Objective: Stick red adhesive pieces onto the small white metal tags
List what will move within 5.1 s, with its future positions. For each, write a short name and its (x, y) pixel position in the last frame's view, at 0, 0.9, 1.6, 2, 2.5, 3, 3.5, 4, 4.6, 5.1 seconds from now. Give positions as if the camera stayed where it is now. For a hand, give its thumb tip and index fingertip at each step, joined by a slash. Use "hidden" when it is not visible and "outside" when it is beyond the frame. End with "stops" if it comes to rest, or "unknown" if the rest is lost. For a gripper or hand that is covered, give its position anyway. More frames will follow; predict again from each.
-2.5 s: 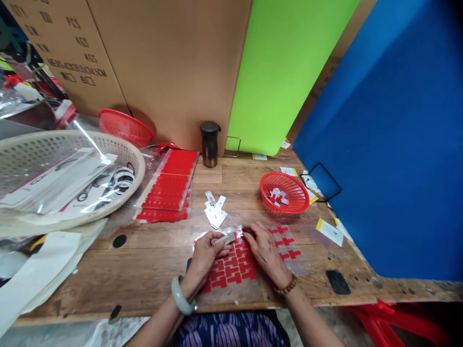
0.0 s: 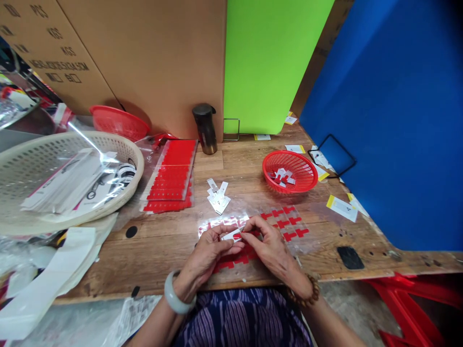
small white metal tag: (231, 235) (232, 235) (229, 233) (229, 233) (228, 235) (227, 235) (230, 237) (232, 240) (233, 244) (228, 244)
left hand: (240, 243)/(237, 228) (242, 242)/(238, 228) (236, 236)/(232, 227) (238, 239)/(232, 230) (237, 240)/(231, 230) (236, 238)/(231, 230) (239, 241)/(233, 233) (236, 238)/(233, 234) (235, 240)/(235, 242) (234, 238)/(233, 240)
right hand: (244, 233)/(245, 235) (245, 234)/(245, 235) (242, 238)/(242, 243) (245, 234)/(243, 236) (244, 233)/(242, 235) (242, 232)/(240, 232) (245, 227)/(243, 231) (244, 236)/(239, 235) (239, 251)/(236, 241) (236, 244)/(240, 246)

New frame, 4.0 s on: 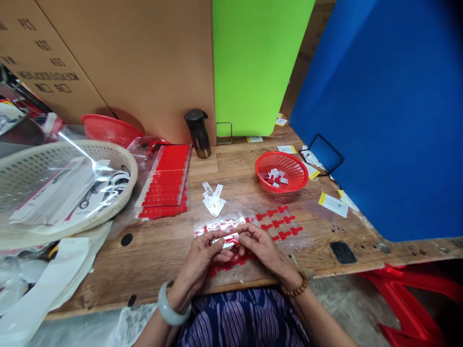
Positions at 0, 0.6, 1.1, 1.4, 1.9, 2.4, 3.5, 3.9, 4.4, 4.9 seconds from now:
small white metal tag: (227, 241) (228, 245) (224, 246) (242, 211) hidden hidden hidden hidden hidden hidden
small white metal tag: hidden hidden hidden hidden (216, 208) (214, 213) (236, 246) (228, 236) (225, 227) (224, 226)
red adhesive piece: (234, 241) (236, 243) (229, 244) (246, 215) hidden hidden hidden hidden hidden hidden
left hand: (230, 239)/(228, 235) (230, 241)/(230, 243) (229, 239)/(228, 242) (224, 230)/(223, 229) (228, 236)/(226, 234) (223, 229)/(225, 234) (242, 249)/(240, 247) (234, 236)/(230, 239) (231, 228)/(226, 225) (231, 226)/(227, 224)
right hand: (238, 237)/(234, 236) (235, 251)/(231, 242) (231, 245)/(236, 247) (250, 213)/(253, 216) (225, 208)/(220, 202) (226, 208)/(225, 211) (247, 250)/(242, 243) (257, 233)/(254, 223) (252, 229)/(247, 232) (249, 226)/(246, 229)

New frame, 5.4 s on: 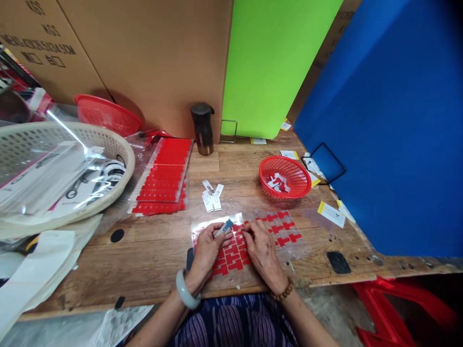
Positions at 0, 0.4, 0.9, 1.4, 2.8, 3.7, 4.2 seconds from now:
small white metal tag: (224, 228) (224, 227) (228, 236) (230, 240) (225, 240) stops
red adhesive piece: (242, 230) (242, 239) (240, 234) (236, 242) (232, 241) stops
left hand: (230, 231)/(226, 225) (230, 230)/(226, 225) (232, 245)/(229, 232) (238, 250)/(234, 234) (236, 243)/(229, 235) (236, 246)/(229, 237) (234, 247)/(227, 239)
right hand: (249, 232)/(243, 234) (248, 239)/(248, 246) (245, 234)/(247, 236) (243, 239)/(244, 242) (239, 242)/(239, 245) stops

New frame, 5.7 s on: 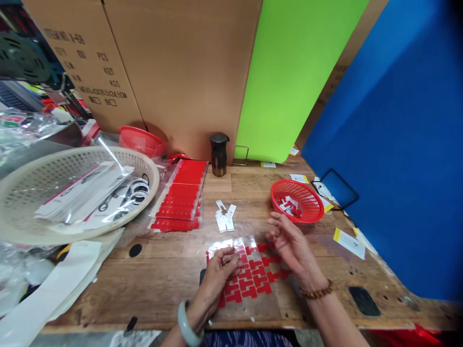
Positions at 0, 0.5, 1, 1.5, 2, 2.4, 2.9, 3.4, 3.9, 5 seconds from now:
small white metal tag: hidden (218, 205) (230, 230) (249, 262) (249, 261) (239, 251) (245, 250) (244, 251) (244, 252) (247, 266)
red adhesive piece: hidden hidden hidden hidden hidden hidden hidden (260, 260) (257, 262) (253, 267)
left hand: (240, 257)/(235, 251) (241, 260)/(234, 251) (229, 244)/(226, 243) (248, 263)/(242, 260) (250, 266)/(243, 261) (244, 255)/(238, 249) (250, 252)/(243, 246) (250, 254)/(243, 248) (248, 254)/(243, 248) (257, 276)/(250, 259)
right hand: (280, 216)/(273, 215) (223, 211)/(223, 209) (233, 225)/(233, 226) (254, 270)/(250, 254) (257, 265)/(253, 248) (274, 252)/(272, 254) (270, 263)/(261, 256) (268, 265)/(262, 265) (265, 266)/(259, 268) (261, 265)/(263, 268)

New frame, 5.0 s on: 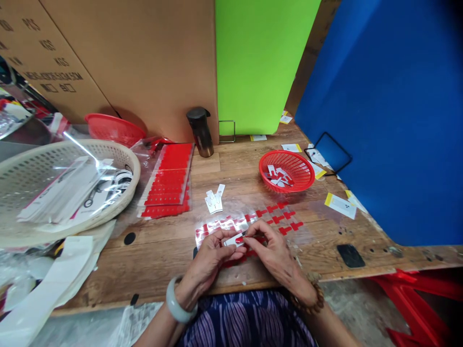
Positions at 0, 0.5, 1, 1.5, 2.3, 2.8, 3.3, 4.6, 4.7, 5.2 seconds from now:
left hand: (242, 248)/(238, 233) (244, 247)/(239, 234) (244, 248)/(239, 233) (244, 243)/(237, 236) (242, 243)/(235, 234) (244, 244)/(236, 235) (243, 243)/(235, 235) (234, 259)/(240, 241) stops
right hand: (247, 238)/(249, 240) (248, 239)/(249, 240) (249, 239)/(249, 242) (247, 241)/(247, 244) (249, 238)/(247, 242) (250, 239)/(247, 241) (248, 238)/(246, 239) (241, 192)/(241, 192) (227, 202)/(226, 196) (221, 205)/(219, 201)

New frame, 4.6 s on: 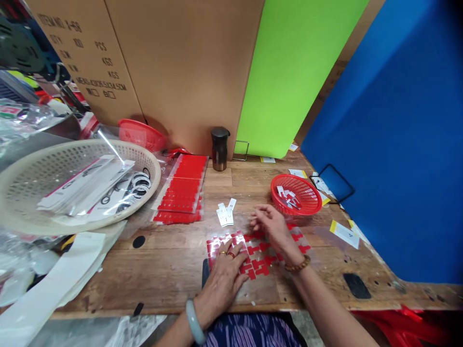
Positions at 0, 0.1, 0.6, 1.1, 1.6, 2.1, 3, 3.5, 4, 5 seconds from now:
small white metal tag: hidden hidden (230, 208) (239, 241) (252, 260) (255, 258) (243, 250) (243, 250) (243, 249) (246, 260)
red adhesive piece: hidden hidden hidden hidden hidden hidden (257, 268) (256, 268) (265, 276) (253, 261)
left hand: (244, 275)/(251, 258) (244, 277)/(250, 257) (240, 276)/(244, 256) (228, 237)/(233, 241) (251, 255)/(246, 256) (257, 264)/(251, 259) (249, 252)/(243, 246) (248, 253)/(243, 247) (247, 253)/(241, 244) (255, 267)/(249, 254)
right hand: (256, 209)/(255, 208) (240, 216)/(239, 211) (232, 218)/(231, 214) (245, 231)/(243, 228) (257, 266)/(252, 251) (262, 260)/(254, 249) (265, 269)/(262, 273) (263, 269)/(259, 271) (272, 275)/(274, 278) (262, 261)/(262, 265)

